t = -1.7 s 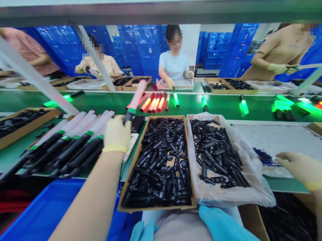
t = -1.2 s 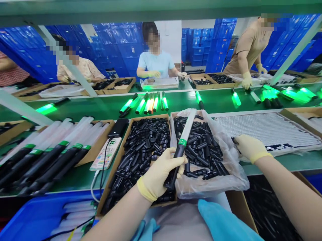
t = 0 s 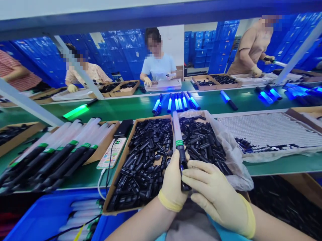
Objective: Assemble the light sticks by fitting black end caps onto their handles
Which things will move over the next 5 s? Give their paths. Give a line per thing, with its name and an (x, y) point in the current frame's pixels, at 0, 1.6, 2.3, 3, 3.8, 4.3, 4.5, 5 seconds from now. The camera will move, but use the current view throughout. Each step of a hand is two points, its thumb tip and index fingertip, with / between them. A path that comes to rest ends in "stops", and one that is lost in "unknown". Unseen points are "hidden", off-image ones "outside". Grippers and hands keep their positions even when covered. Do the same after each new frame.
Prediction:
light stick with black handle: (180, 147) (186, 149) (172, 148) (163, 158) (121, 164) (128, 164) (130, 162) (130, 160)
small blue battery: (183, 170) hidden (170, 169) (164, 184) (124, 192) (131, 200) (136, 195) hidden
small blue battery: hidden hidden hidden (181, 167) (143, 176) (136, 192) (139, 189) (138, 181)
left hand: (180, 151)/(187, 156) (187, 151)/(191, 156) (171, 148)/(179, 152) (163, 158)/(171, 165) (119, 167)/(133, 169) (125, 170)/(138, 171) (127, 168)/(140, 164) (128, 166)/(141, 164)
right hand: (195, 194)/(182, 180) (191, 176)/(195, 178) (239, 149)/(241, 151) (181, 172)/(178, 155) (147, 180)/(139, 175) (138, 187)/(140, 192) (140, 184)/(141, 186) (142, 182)/(141, 188)

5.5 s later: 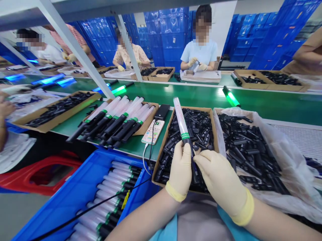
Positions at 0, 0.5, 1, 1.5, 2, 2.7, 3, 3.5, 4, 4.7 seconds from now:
light stick with black handle: (186, 139) (191, 140) (188, 139) (196, 142) (188, 141) (182, 141) (175, 137) (166, 134) (158, 130) (178, 135)
small blue battery: hidden hidden hidden hidden hidden (185, 171) (178, 165) (170, 159) (163, 156) (180, 161)
small blue battery: (194, 158) (199, 163) (208, 158) (201, 165) (192, 167) (187, 170) (180, 163) (173, 158) (166, 155) (182, 161)
left hand: (188, 143)/(192, 141) (192, 145)/(196, 145) (190, 141)/(195, 149) (196, 144)/(204, 149) (188, 143)/(194, 152) (181, 143)/(187, 146) (173, 139)/(182, 143) (166, 135)/(172, 138) (158, 132)/(164, 135) (178, 137)/(184, 142)
right hand: (200, 162)/(194, 163) (205, 160)/(200, 167) (211, 158)/(209, 153) (212, 166)/(202, 172) (208, 178)/(190, 168) (203, 171)/(185, 164) (201, 169)/(180, 161) (193, 150)/(190, 150) (215, 144)/(209, 144) (208, 135)/(207, 139)

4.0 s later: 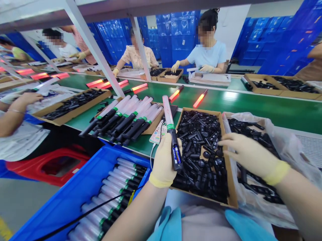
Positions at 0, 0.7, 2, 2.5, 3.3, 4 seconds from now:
light stick with black handle: (171, 131) (193, 135) (160, 127) (160, 135) (220, 138) (270, 128)
small blue battery: (175, 156) (191, 163) (165, 150) (167, 161) hidden hidden
small blue battery: (178, 155) (194, 163) (168, 150) (170, 160) hidden hidden
black plastic battery cover: hidden (214, 147) hidden hidden (210, 174) (230, 166)
left hand: (172, 132)/(176, 136) (191, 138)/(196, 144) (162, 129)/(169, 136) (165, 136)/(170, 141) (206, 144)/(213, 152) (236, 143)/(236, 150)
right hand: (227, 149)/(220, 148) (223, 139)/(220, 143) unknown

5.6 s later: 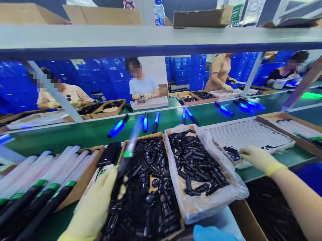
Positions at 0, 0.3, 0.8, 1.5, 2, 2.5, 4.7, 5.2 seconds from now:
light stick with black handle: (127, 156) (172, 162) (185, 160) (184, 165) (179, 169) (176, 166) (179, 167) (180, 170)
small blue battery: hidden hidden hidden (206, 179) (185, 193) (182, 189) (178, 194) (182, 198)
left hand: (123, 165)/(128, 168) (168, 171)/(175, 176) (182, 168)/(191, 174) (183, 172)/(193, 184) (179, 174)/(186, 176) (178, 177)/(176, 174) (183, 174)/(183, 175) (180, 173)/(186, 174)
right hand: (240, 152)/(240, 157) (225, 155)/(229, 154) (231, 154)/(232, 157) (209, 178)/(201, 168) (192, 197)/(187, 200) (200, 196)/(188, 186) (227, 155)/(233, 156) (217, 158)/(216, 155)

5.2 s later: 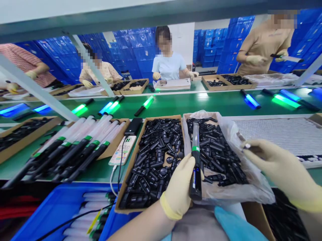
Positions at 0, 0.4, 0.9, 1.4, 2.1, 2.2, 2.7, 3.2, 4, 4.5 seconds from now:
light stick with black handle: (196, 154) (177, 156) (129, 154) (106, 162) (93, 168) (91, 168) (96, 162) (96, 160) (126, 165) (142, 166)
small blue battery: (194, 179) (167, 178) (136, 176) (109, 186) (93, 197) (91, 196) (95, 190) (97, 187) (132, 193) hidden
small blue battery: (246, 146) (187, 179) (139, 175) (113, 184) (98, 194) (96, 193) (100, 188) (102, 184) (135, 193) hidden
black plastic battery cover: hidden hidden hidden hidden hidden hidden hidden hidden (144, 190) (152, 198)
left hand: (196, 157)/(201, 159) (182, 159)/(189, 155) (131, 160)/(140, 158) (103, 169)/(114, 168) (85, 179)/(99, 176) (85, 178)/(98, 176) (88, 171)/(102, 170) (90, 168)/(103, 169) (129, 168)/(147, 161) (153, 168)/(168, 169)
right hand: (241, 152)/(240, 149) (188, 182)/(185, 177) (165, 160)/(161, 158) (166, 148)/(167, 151) (140, 169)/(139, 167) (155, 161)/(154, 160) (152, 161)/(149, 162) (188, 156)/(190, 157) (151, 179)/(145, 178) (153, 185)/(150, 193)

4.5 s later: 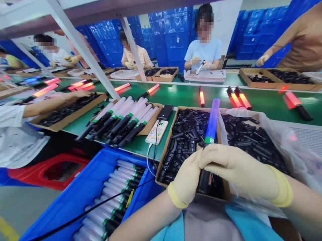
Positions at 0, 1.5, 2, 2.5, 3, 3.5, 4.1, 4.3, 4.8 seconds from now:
light stick with black handle: (209, 143) (176, 86) stops
light stick with black handle: hidden hidden hidden (192, 117) (256, 134) (264, 141) (258, 137) stops
small blue battery: hidden hidden hidden hidden hidden (276, 171) (298, 171) (291, 174) (296, 178)
left hand: (204, 149)/(216, 155) (173, 139)/(176, 134) (136, 132)/(135, 131) (198, 136)/(193, 141) (248, 143)/(250, 155) (261, 148)/(262, 154) (248, 148)/(262, 154) (248, 148)/(260, 151) (250, 149)/(261, 150)
right hand: (205, 165)/(202, 171) (232, 106)/(234, 114) (260, 100)/(260, 105) (317, 166)/(318, 171) (318, 163)/(321, 167) (278, 174)/(279, 168) (310, 173)/(312, 172) (300, 175)/(300, 171) (304, 174)/(300, 171)

